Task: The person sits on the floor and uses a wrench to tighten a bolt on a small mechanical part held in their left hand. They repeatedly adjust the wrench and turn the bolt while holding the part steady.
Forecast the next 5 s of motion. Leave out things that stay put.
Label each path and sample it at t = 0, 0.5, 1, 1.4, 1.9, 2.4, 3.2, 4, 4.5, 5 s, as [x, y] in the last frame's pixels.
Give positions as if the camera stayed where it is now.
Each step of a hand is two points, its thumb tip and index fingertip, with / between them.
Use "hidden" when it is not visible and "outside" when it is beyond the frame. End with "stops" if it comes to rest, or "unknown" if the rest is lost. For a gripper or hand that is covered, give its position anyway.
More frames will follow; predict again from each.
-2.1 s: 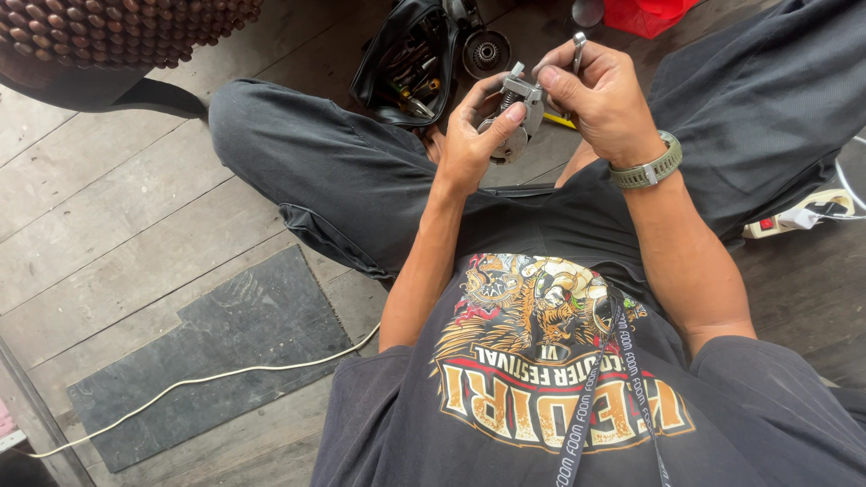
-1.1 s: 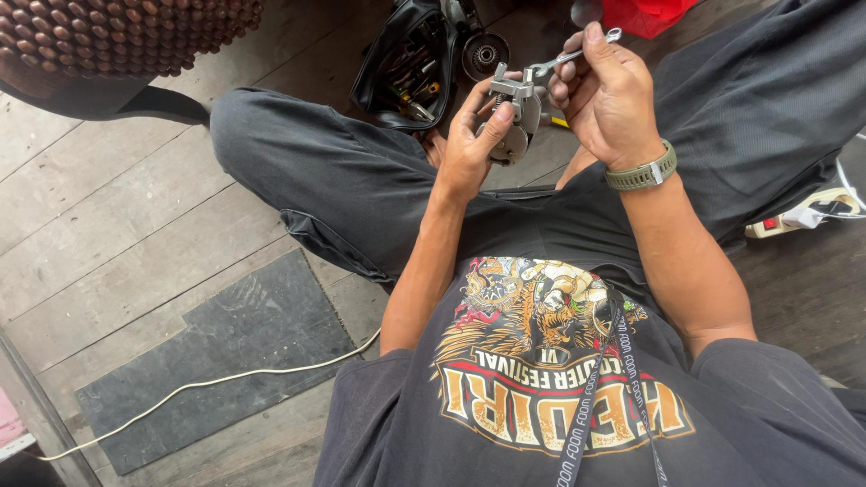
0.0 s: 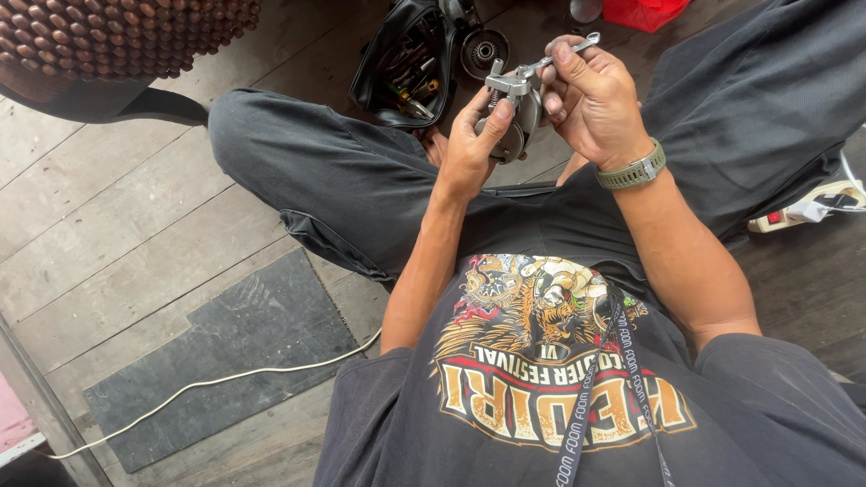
small metal mechanical part with spring: [510, 111] [509, 110] [499, 100] [489, 97] [489, 98] [490, 97] [510, 108] stops
silver combination wrench: [558, 55] [566, 52] [589, 51] [549, 77] [537, 82] [541, 79] [563, 63] [559, 72] [611, 61] [563, 82]
left hand: [509, 104]/[520, 73] [513, 101]/[517, 73] [508, 101]/[491, 66] [510, 96]/[473, 65] [504, 93]/[469, 64] [506, 95]/[466, 67] [535, 118]/[512, 77] [539, 122]/[517, 81] [530, 114]/[518, 76] [526, 111]/[518, 77]
right hand: [558, 44]/[555, 53] [561, 43]/[562, 51] [585, 44]/[580, 45] [540, 75]/[538, 72] [521, 82]/[525, 77] [536, 72]/[528, 72] [549, 59]/[535, 49] [531, 76]/[533, 83] [621, 62]/[585, 29] [563, 83]/[540, 73]

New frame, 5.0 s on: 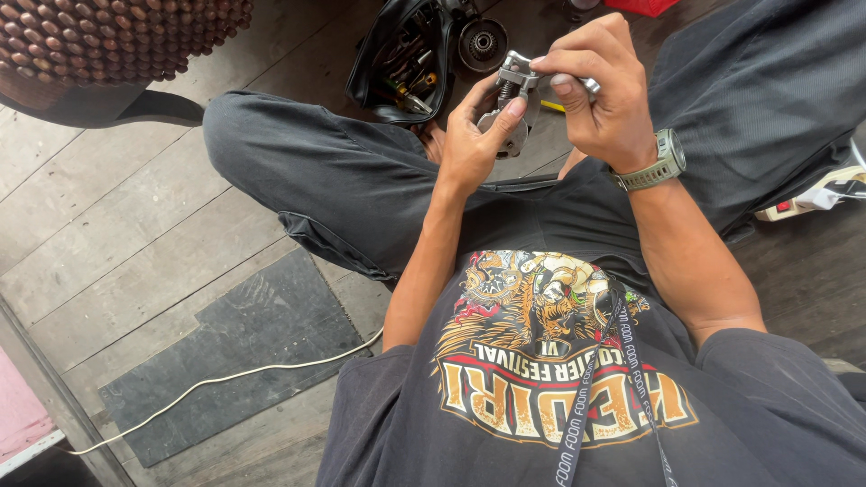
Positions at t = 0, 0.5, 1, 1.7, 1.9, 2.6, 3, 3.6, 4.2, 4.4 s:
silver combination wrench: [558, 74] [552, 85] [554, 80] [601, 33] [594, 35] [556, 64] stops
left hand: [522, 104]/[514, 69] [525, 106]/[513, 67] [537, 113]/[510, 66] [519, 101]/[499, 64] stops
right hand: [557, 76]/[534, 65] [549, 89]/[530, 76] [547, 80]/[537, 76] [610, 17]/[597, 26] [592, 22]/[589, 33] [545, 61]/[548, 58] stops

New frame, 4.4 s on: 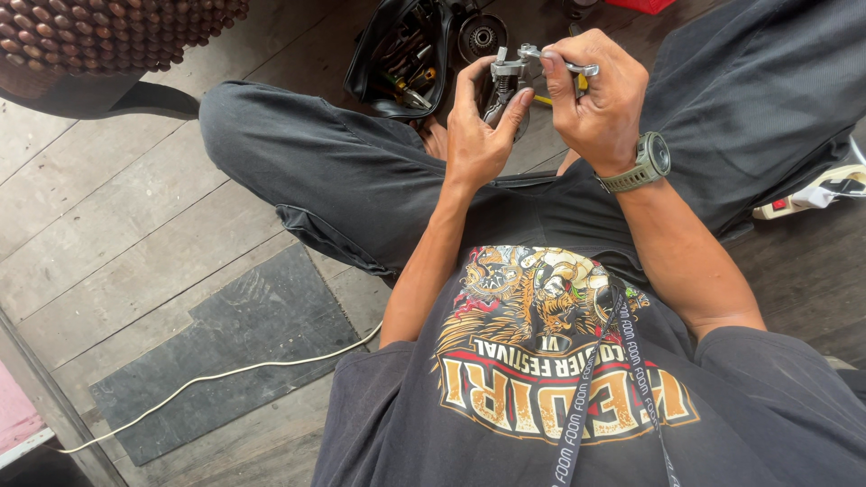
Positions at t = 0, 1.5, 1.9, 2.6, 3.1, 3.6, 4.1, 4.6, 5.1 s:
small metal mechanical part with spring: [505, 92] [503, 91] [501, 91] [507, 99] [513, 108] stops
silver combination wrench: [559, 61] [560, 58] [560, 60] [548, 75] [550, 87] stops
left hand: [530, 94]/[498, 60] [527, 94]/[495, 58] [522, 92]/[493, 58] [525, 100]/[513, 63] [538, 110]/[532, 71] stops
right hand: [550, 55]/[549, 56] [554, 48]/[551, 53] [555, 58]/[551, 50] [537, 74]/[529, 67] [543, 94]/[526, 72] [538, 86]/[526, 77] [525, 80]/[522, 72] [534, 71]/[518, 71] [533, 70]/[521, 75]

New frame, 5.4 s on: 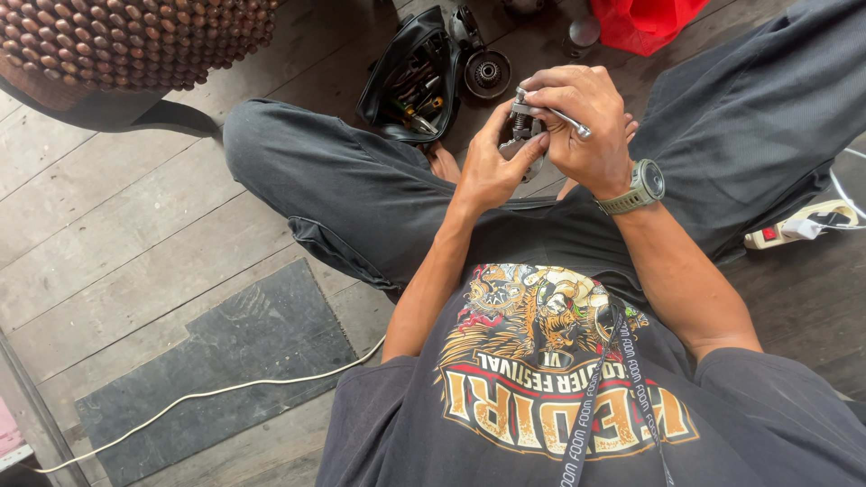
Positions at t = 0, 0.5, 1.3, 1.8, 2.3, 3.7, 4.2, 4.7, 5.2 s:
small metal mechanical part with spring: [521, 133] [518, 132] [498, 116] [505, 118] [508, 121] [507, 120] [520, 135] [519, 140] [518, 130]
silver combination wrench: [556, 112] [554, 112] [605, 76] [568, 89] [563, 95] [580, 75] [580, 70] [572, 82] [578, 77]
left hand: [547, 136]/[535, 99] [543, 135]/[530, 95] [515, 114]/[504, 82] [529, 121]/[505, 85] [533, 122]/[508, 87] [523, 120]/[508, 81] [529, 135]/[527, 90] [520, 139]/[528, 87] [526, 130]/[523, 84]
right hand: [544, 97]/[529, 102] [537, 99]/[526, 100] [589, 62]/[581, 61] [545, 81]/[546, 81] [546, 83]/[536, 78] [564, 67]/[546, 75] [571, 63]/[550, 82] [564, 77]/[543, 90] [558, 77]/[544, 83]

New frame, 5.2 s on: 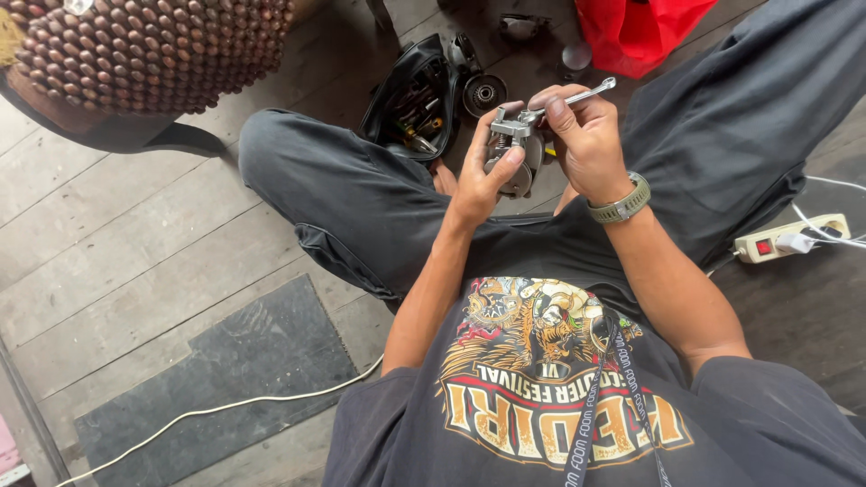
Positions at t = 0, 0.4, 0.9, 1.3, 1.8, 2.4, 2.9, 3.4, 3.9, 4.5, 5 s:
small metal mechanical part with spring: [513, 150] [512, 145] [505, 136] [502, 134] [501, 134] [500, 135] [503, 133] [510, 143] stops
silver combination wrench: [568, 100] [601, 84] [556, 113] [538, 124] [534, 124] [530, 123] [537, 121] [600, 78] [553, 83] [554, 82] [570, 76]
left hand: [520, 150]/[517, 106] [523, 145]/[509, 103] [519, 137]/[506, 104] [519, 134]/[502, 101] [519, 137]/[500, 102] [523, 137]/[504, 103] [522, 143]/[502, 103] [526, 148]/[501, 96] [526, 154]/[508, 99] stops
right hand: [550, 100]/[536, 106] [568, 81]/[580, 78] [543, 111]/[537, 99] [527, 119]/[521, 102] [525, 124]/[524, 112] [522, 121]/[525, 115] [530, 120]/[523, 112] [618, 70]/[593, 73] [529, 101]/[537, 106] [543, 95]/[531, 101] [565, 93]/[538, 79]

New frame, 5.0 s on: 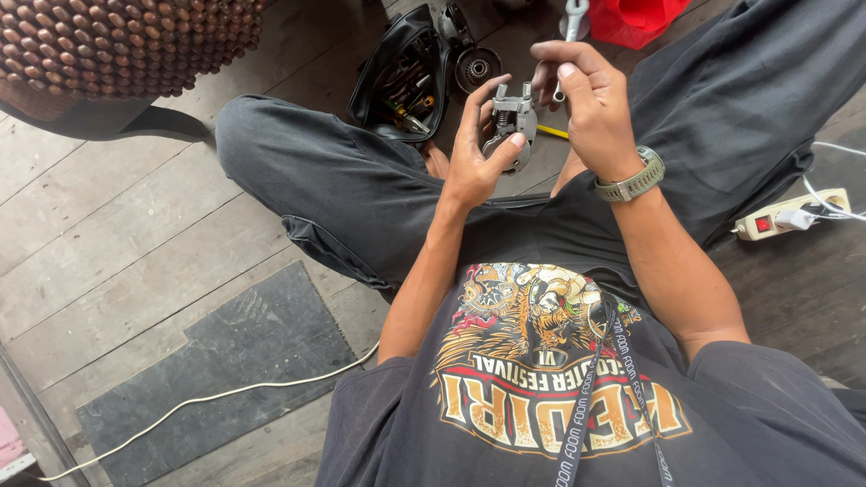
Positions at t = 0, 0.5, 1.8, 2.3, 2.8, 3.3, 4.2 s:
small metal mechanical part with spring: [510, 129] [495, 118] [498, 120] [494, 119] [501, 127] stops
silver combination wrench: [568, 49] [549, 59] [537, 96] [508, 110] [590, 56] [537, 104] [577, 60]
left hand: [523, 137]/[507, 79] [509, 124]/[489, 73] [516, 120]/[504, 84] [510, 129]/[505, 84] [516, 127]/[510, 89] [518, 124]/[503, 85] [518, 124]/[508, 93]
right hand: [562, 67]/[534, 53] [549, 74]/[551, 61] [532, 95]/[535, 91] [500, 116]/[500, 114] [604, 42]/[587, 51] [528, 105]/[527, 97] [591, 47]/[570, 55]

